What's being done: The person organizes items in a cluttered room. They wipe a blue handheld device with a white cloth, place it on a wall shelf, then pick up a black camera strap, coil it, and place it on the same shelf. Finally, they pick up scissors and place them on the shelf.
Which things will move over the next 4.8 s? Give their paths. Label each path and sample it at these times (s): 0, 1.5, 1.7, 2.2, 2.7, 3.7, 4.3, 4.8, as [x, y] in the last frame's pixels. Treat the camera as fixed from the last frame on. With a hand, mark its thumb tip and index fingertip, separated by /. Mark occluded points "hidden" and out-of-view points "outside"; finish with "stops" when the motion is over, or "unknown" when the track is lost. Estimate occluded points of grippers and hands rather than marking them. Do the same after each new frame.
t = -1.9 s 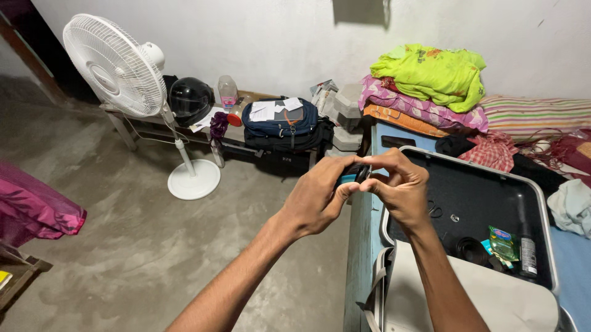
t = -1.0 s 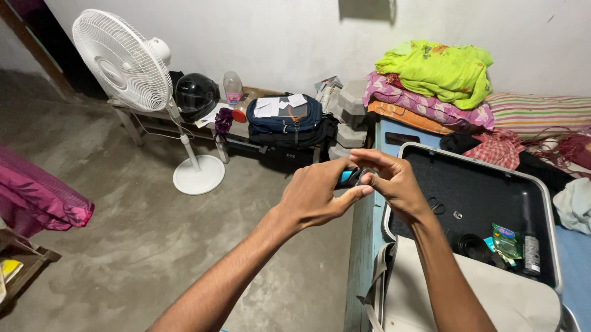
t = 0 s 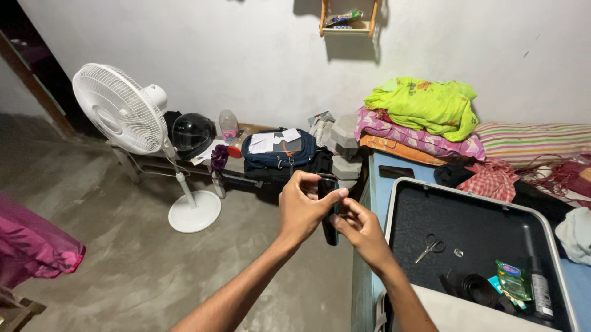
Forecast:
black and blue hair trimmer: [329, 210] [372, 39] [373, 30] [366, 25] [365, 25] hidden outside outside
left hand: [341, 191]/[318, 184] [303, 57]/[307, 58] [305, 44]/[310, 46] [307, 44]/[312, 45] [307, 47]/[312, 48] [304, 34]/[308, 35] [320, 27]/[321, 25] [341, 33]/[343, 32]
right hand: [334, 216]/[329, 206] [377, 36]/[373, 37] [377, 28]/[375, 25] [368, 32]/[370, 22] [369, 33]/[371, 23] [360, 27]/[365, 32] outside outside

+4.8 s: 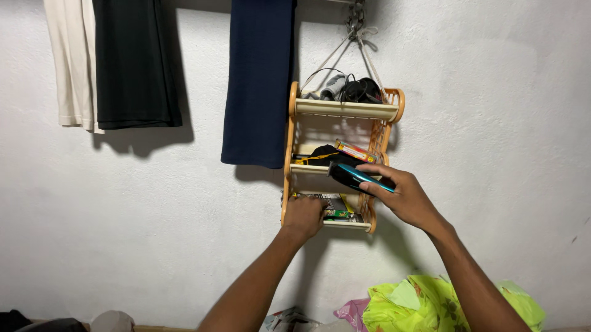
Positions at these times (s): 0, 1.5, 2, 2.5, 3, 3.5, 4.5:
black and blue hair trimmer: [361, 179] [344, 151] stops
left hand: [324, 215]/[326, 209] [304, 308]/[312, 305] outside unknown
right hand: [364, 186]/[359, 170] outside/[456, 330] unknown

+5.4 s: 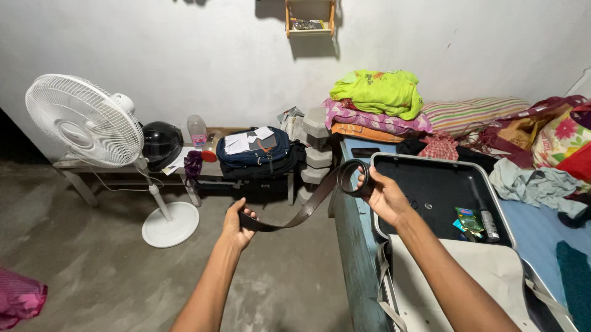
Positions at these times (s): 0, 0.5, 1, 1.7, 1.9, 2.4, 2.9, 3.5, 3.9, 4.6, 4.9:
dark brown belt strap: [312, 205] [275, 195] [298, 210] [291, 221] [294, 229] [286, 196] [263, 196] [304, 232] [329, 236] [301, 267] [305, 252]
left hand: [243, 199]/[243, 208] [144, 206]/[170, 199] [165, 212]/[175, 214] [281, 185]/[281, 168] [289, 198]/[293, 175] [283, 200]/[288, 187] [251, 205]/[254, 200] [313, 182]/[316, 183] [317, 185]/[335, 201] [332, 199]/[333, 220] [332, 194]/[326, 217]
right hand: [373, 170]/[363, 174] [376, 167]/[383, 189] [391, 128]/[378, 135] [297, 170]/[294, 178] [302, 175]/[299, 185] [326, 168]/[321, 175] [350, 164]/[363, 173] [331, 162]/[314, 167] [332, 171]/[333, 186] [428, 223]/[419, 222] [489, 244]/[488, 244]

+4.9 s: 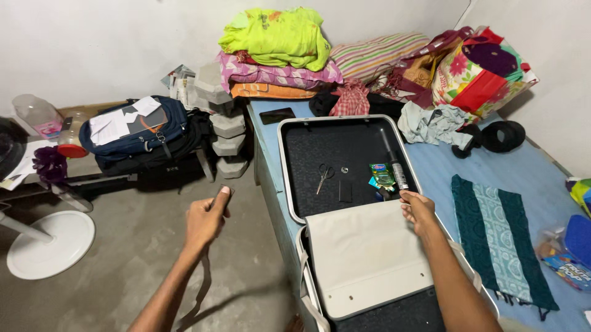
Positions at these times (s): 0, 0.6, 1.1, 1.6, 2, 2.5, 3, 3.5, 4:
dark brown belt strap: [206, 272] [257, 224] [252, 221] [203, 318] outside outside outside outside outside
metal belt buckle: [385, 194] [381, 190] [367, 161] [217, 238] [96, 331] outside [75, 291] [81, 322] outside
left hand: [228, 190]/[227, 219] [247, 193]/[251, 211] [244, 177]/[245, 185] [213, 227]/[214, 225] [109, 313]/[125, 317] outside outside/[26, 307] outside outside
right hand: [403, 194]/[402, 194] [375, 203]/[383, 195] [353, 169]/[360, 164] [212, 244]/[209, 216] [119, 328]/[101, 294] outside/[27, 306] [97, 284]/[93, 251] [108, 313]/[88, 276] outside/[58, 320]

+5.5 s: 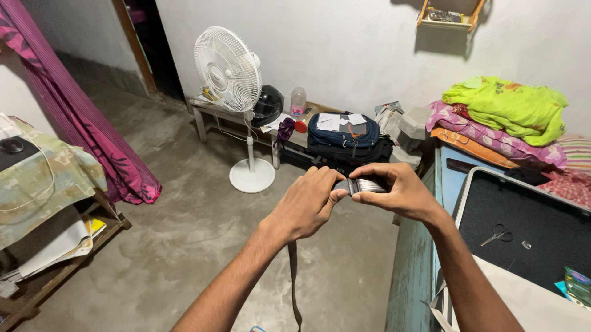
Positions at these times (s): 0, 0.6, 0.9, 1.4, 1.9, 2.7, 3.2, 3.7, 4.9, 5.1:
dark brown belt strap: [294, 267] [267, 286] [274, 275] [301, 270] [286, 270] [265, 276] [279, 278] [281, 271] [297, 263] [287, 255]
metal belt buckle: [368, 185] [367, 185] [367, 184] [369, 176] [368, 194] [362, 188] [364, 191] [364, 194] [359, 192] [357, 190]
left hand: [347, 191]/[343, 183] [345, 186]/[345, 173] [344, 187]/[342, 174] [347, 185]/[346, 193] [342, 186]/[346, 212] [338, 181]/[343, 195] [343, 187]/[344, 204] [343, 186]/[349, 216] [335, 195]/[329, 208] [333, 193]/[329, 204]
right hand: [356, 198]/[353, 179] [353, 196]/[352, 174] [354, 197]/[353, 178] [356, 183]/[351, 175] [351, 176]/[345, 190] [354, 194]/[347, 188] [354, 194]/[349, 189] [354, 195]/[350, 192] [353, 190]/[349, 185] [348, 187]/[347, 183]

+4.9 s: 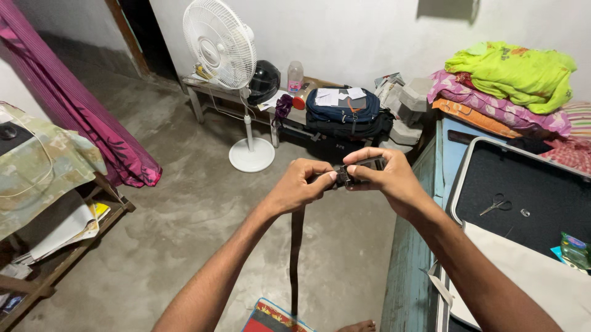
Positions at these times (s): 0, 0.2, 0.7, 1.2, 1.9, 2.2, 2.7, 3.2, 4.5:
dark brown belt strap: [296, 244] [286, 237] [273, 230] [266, 236] [296, 239] [294, 230] [308, 218] [398, 194] [409, 79]
metal belt buckle: [358, 171] [356, 169] [348, 165] [344, 167] [339, 169] [349, 165] [380, 157] [426, 160] [341, 101]
left hand: [334, 175]/[328, 188] [331, 173]/[327, 185] [329, 171]/[315, 189] [327, 171]/[306, 192] [327, 171]/[313, 193] [331, 170]/[324, 190] [371, 162]/[368, 170] [421, 147]/[434, 142] [348, 107]/[350, 89]
right hand: [352, 170]/[348, 164] [347, 166]/[346, 162] [339, 163]/[337, 159] [334, 162]/[330, 158] [332, 157]/[321, 155] [365, 140]/[340, 147] [389, 171]/[383, 149] [407, 189]/[410, 169] [407, 71]/[401, 74]

